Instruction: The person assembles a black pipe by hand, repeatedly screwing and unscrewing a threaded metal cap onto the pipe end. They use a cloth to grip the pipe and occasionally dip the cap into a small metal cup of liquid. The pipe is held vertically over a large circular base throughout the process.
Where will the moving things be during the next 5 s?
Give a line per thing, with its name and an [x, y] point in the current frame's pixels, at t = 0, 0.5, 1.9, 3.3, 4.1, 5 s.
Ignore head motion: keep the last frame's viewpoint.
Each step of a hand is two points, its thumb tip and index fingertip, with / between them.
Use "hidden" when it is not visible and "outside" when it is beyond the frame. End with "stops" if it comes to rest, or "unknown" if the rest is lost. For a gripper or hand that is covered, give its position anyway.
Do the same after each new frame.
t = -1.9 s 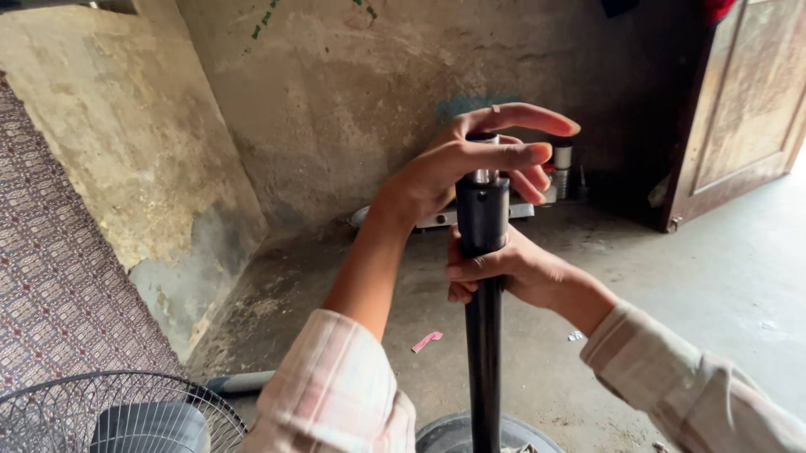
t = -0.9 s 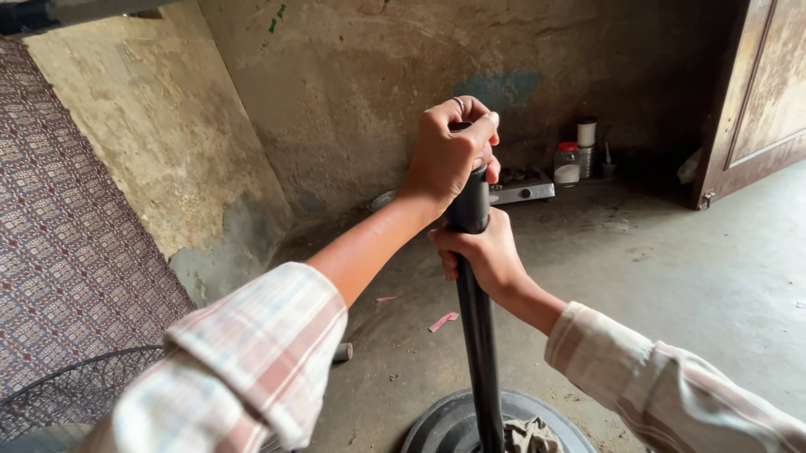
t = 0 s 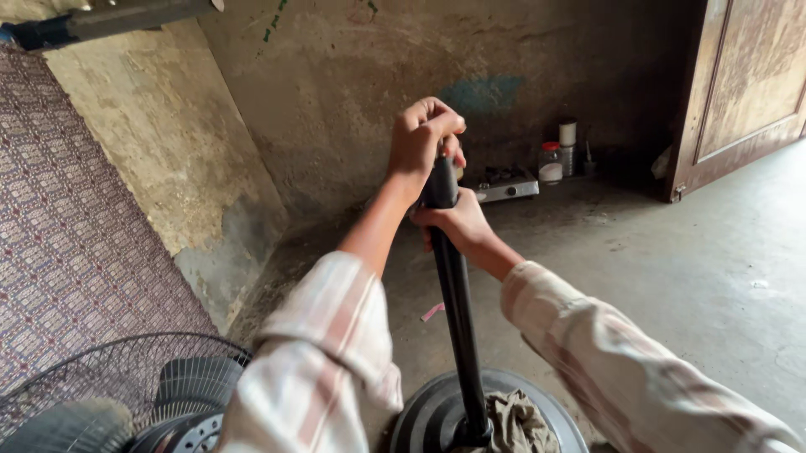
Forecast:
black pipe with collar: [456, 296] [450, 257] [445, 283] [453, 304] [436, 269] [444, 288]
threaded metal cap: [440, 145] [438, 132] [437, 150] [438, 127] [429, 126] [442, 126]
left hand: [461, 110]/[454, 118] [469, 189]/[472, 168] [483, 186]/[469, 180] [476, 176]/[459, 169] [472, 205]/[460, 204] [474, 178]/[446, 154]
right hand: [414, 215]/[423, 217] [448, 105]/[433, 109] [415, 133]/[433, 148] [407, 130]/[421, 157] [397, 149]/[416, 157] [420, 130]/[426, 138]

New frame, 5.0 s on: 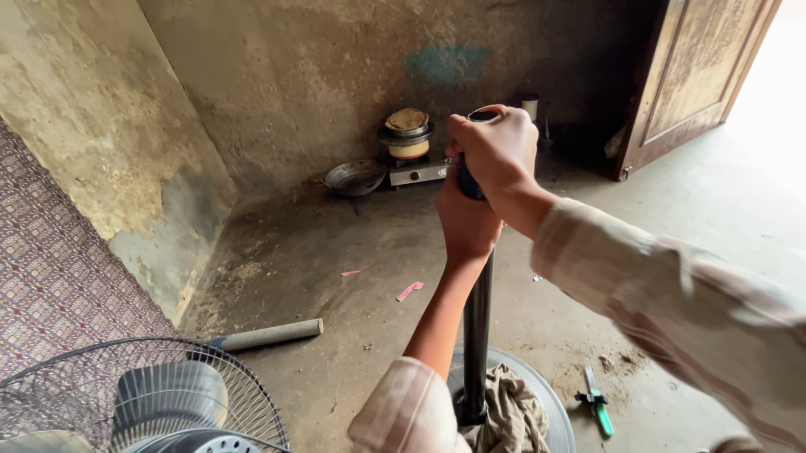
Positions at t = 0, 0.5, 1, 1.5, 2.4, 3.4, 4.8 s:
black pipe with collar: [477, 296] [491, 320] [471, 308] [474, 287] [476, 333] [465, 284] [465, 289]
threaded metal cap: [482, 120] [480, 115] [468, 155] [475, 124] [471, 116] [465, 114] [462, 133]
left hand: [511, 177]/[474, 149] [494, 175]/[476, 168] [501, 187]/[474, 172] [505, 199]/[489, 202] [502, 187]/[472, 186] [494, 211]/[483, 212] [502, 213]/[497, 196]
right hand: [457, 123]/[461, 132] [462, 110]/[474, 122] [434, 142]/[441, 153] [430, 142]/[458, 153] [431, 117]/[443, 139] [420, 138]/[438, 148] [428, 164]/[439, 180]

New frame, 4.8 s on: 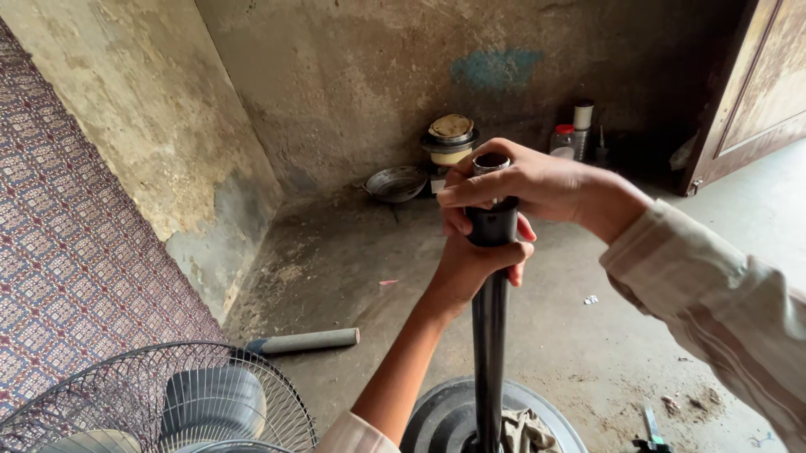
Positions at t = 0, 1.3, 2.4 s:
black pipe with collar: [489, 327] [486, 350] [486, 327]
left hand: [534, 248]/[530, 228] [523, 236]/[510, 239] [526, 251]/[513, 248]
right hand: [453, 200]/[465, 214] [527, 133]/[503, 142] [442, 191]/[466, 201]

